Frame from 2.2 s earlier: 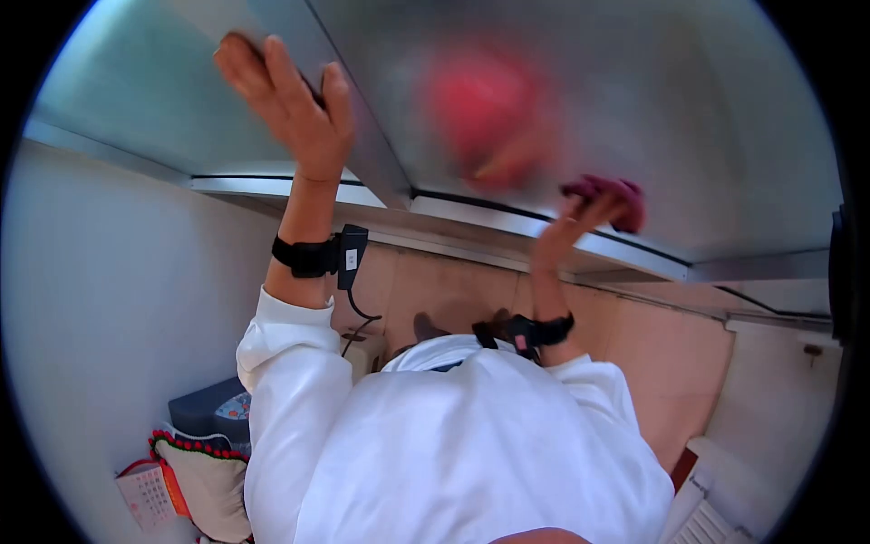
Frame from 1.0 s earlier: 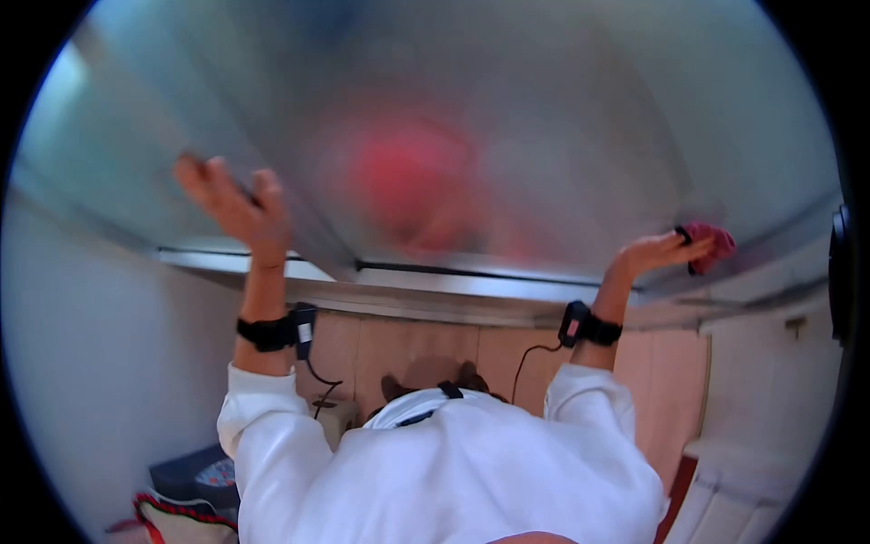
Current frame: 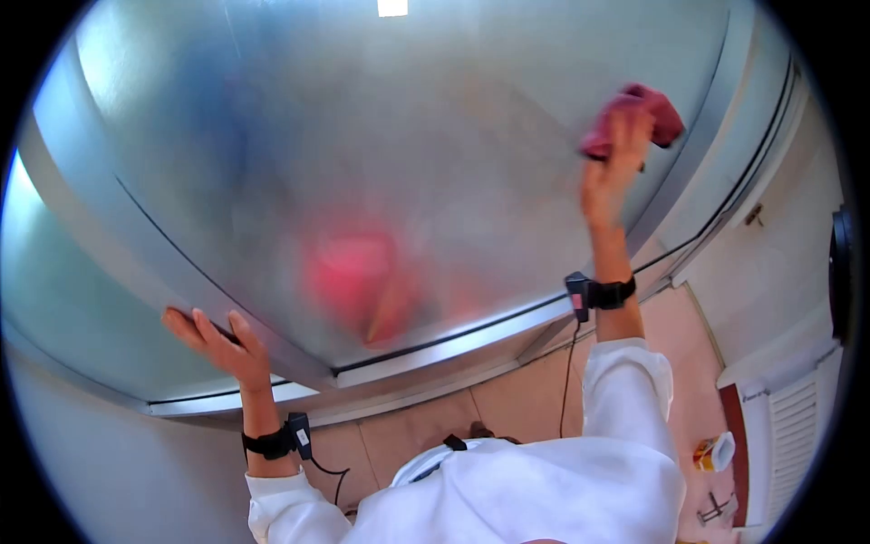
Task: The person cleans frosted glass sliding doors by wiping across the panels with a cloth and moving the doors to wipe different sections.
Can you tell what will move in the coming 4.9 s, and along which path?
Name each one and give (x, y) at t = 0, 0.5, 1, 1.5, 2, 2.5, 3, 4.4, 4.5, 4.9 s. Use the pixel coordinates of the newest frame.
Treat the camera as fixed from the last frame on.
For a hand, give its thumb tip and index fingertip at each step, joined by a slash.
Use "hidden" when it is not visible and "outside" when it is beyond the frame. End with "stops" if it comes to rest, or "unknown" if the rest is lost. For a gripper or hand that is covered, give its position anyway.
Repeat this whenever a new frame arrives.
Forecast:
pink cleaning cloth with black trim: (633, 122) (648, 140) (234, 219) outside (711, 9) hidden hidden hidden hidden hidden
left hand: (228, 316)/(193, 308) (229, 312)/(194, 302) (229, 312)/(206, 295) (229, 318)/(199, 307) (226, 323)/(197, 309) stops
right hand: (577, 153)/(602, 116) (615, 139)/(639, 114) (261, 271)/(216, 251) outside outside unknown

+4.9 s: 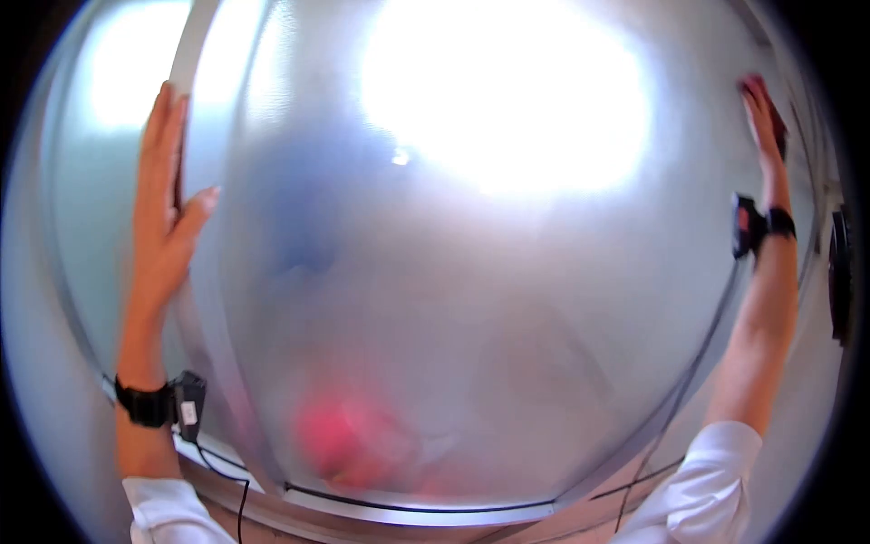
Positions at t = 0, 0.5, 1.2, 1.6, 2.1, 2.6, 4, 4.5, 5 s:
pink cleaning cloth with black trim: (764, 112) (743, 93) (349, 77) (325, 385) outside (769, 135) (610, 331) hidden hidden
left hand: (201, 188)/(192, 102) (218, 183)/(198, 84) (275, 185)/(231, 95) (258, 176)/(238, 106) (227, 174)/(226, 95) (210, 173)/(203, 106) (229, 172)/(218, 105) unknown
right hand: (758, 91)/(754, 81) (711, 71)/(731, 59) (313, 112)/(299, 40) (330, 422)/(290, 394) outside (742, 120)/(761, 110) (545, 358)/(594, 306) unknown

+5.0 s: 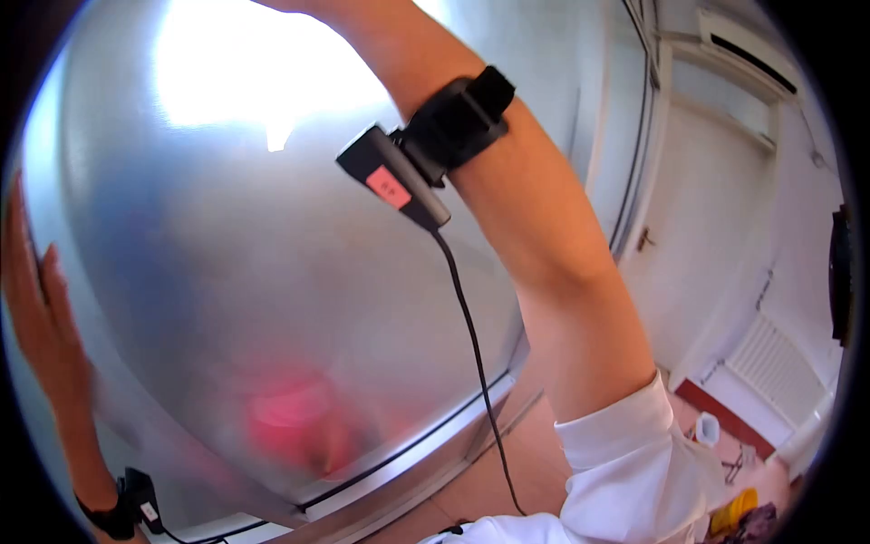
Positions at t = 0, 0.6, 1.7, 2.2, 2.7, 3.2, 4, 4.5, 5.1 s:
pink cleaning cloth with black trim: hidden outside hidden hidden hidden (527, 308) (516, 404) (568, 377) (606, 267)

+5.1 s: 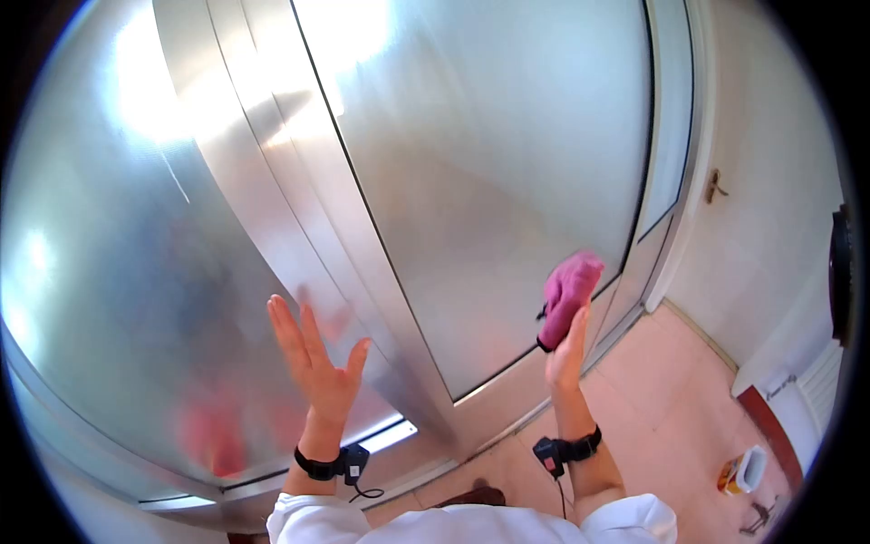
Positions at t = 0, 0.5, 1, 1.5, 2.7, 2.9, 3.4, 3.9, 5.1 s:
pink cleaning cloth with black trim: (568, 296) outside outside hidden hidden outside outside outside (411, 31)
left hand: (365, 340)/(306, 304) (367, 299)/(259, 272) (312, 269)/(239, 262) (354, 283)/(288, 281) (383, 278)/(312, 271) (371, 290)/(305, 281) (384, 255)/(305, 254) (370, 268)/(298, 265) (372, 264)/(299, 262)
right hand: (584, 310)/(575, 287) (354, 69)/outside outside unknown

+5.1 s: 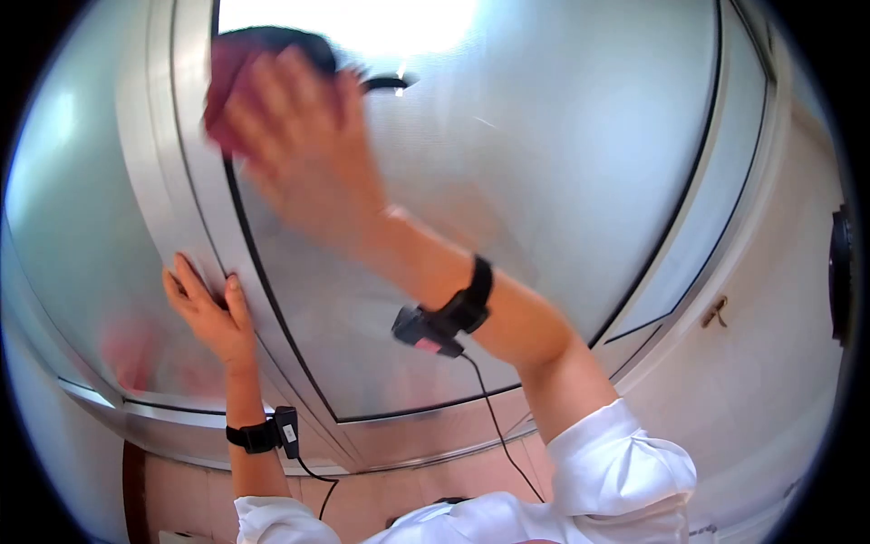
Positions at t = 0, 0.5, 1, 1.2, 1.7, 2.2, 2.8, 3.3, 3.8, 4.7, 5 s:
pink cleaning cloth with black trim: (269, 90) (636, 111) (668, 186) (574, 131) (323, 231) (673, 203) (480, 218) (334, 286) (628, 235) (314, 264) (340, 364)
left hand: (229, 274)/(177, 257) (219, 280)/(174, 263) (224, 279)/(179, 260) (229, 276)/(183, 255) (228, 279)/(182, 259) (223, 281)/(177, 263) (231, 274)/(184, 256) (225, 289)/(181, 271) (220, 282)/(177, 264) (239, 271)/(190, 253) (246, 268)/(196, 249)
right hand: (250, 167)/(241, 105) (608, 136)/(629, 104) (650, 185)/(670, 181) (531, 155)/(574, 122) (344, 273)/(316, 239) (654, 214)/(674, 198) (436, 254)/(465, 210) (345, 322)/(332, 289) (601, 258)/(630, 230) (320, 316)/(302, 281) (356, 380)/(332, 368)

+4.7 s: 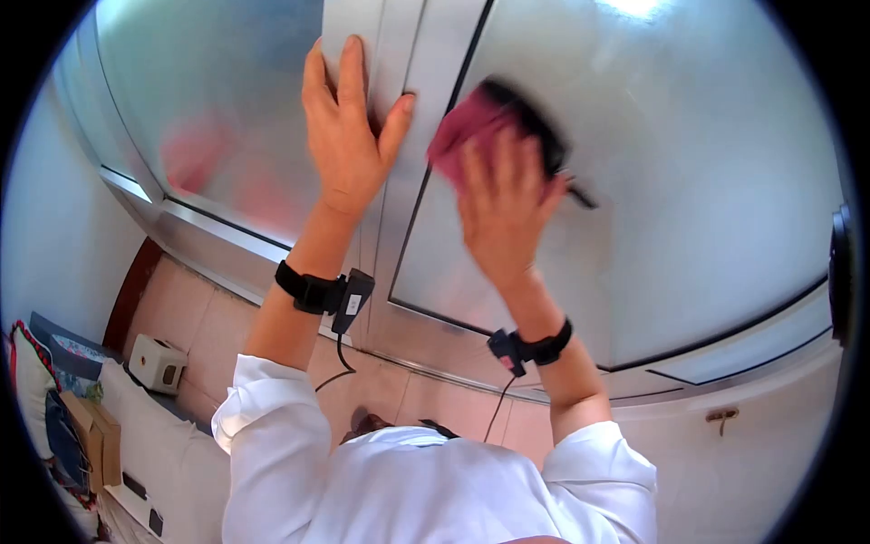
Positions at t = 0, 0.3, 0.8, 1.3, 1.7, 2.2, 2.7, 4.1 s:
pink cleaning cloth with black trim: (495, 136) (436, 250) (440, 195) (492, 249) (634, 312) (678, 271) (474, 258) (414, 296)
left hand: (405, 96)/(352, 45) (415, 96)/(363, 43) (402, 95)/(349, 45) (289, 131)/(251, 106) (261, 153)/(232, 134) (412, 58)/outside (538, 38)/outside (414, 83)/(355, 19)
right hand: (465, 194)/(473, 146) (443, 275)/(426, 250) (441, 234)/(425, 197) (485, 271)/(478, 247) (608, 303)/(643, 310) (660, 261)/(692, 263) (468, 285)/(474, 258) (418, 282)/(412, 280)

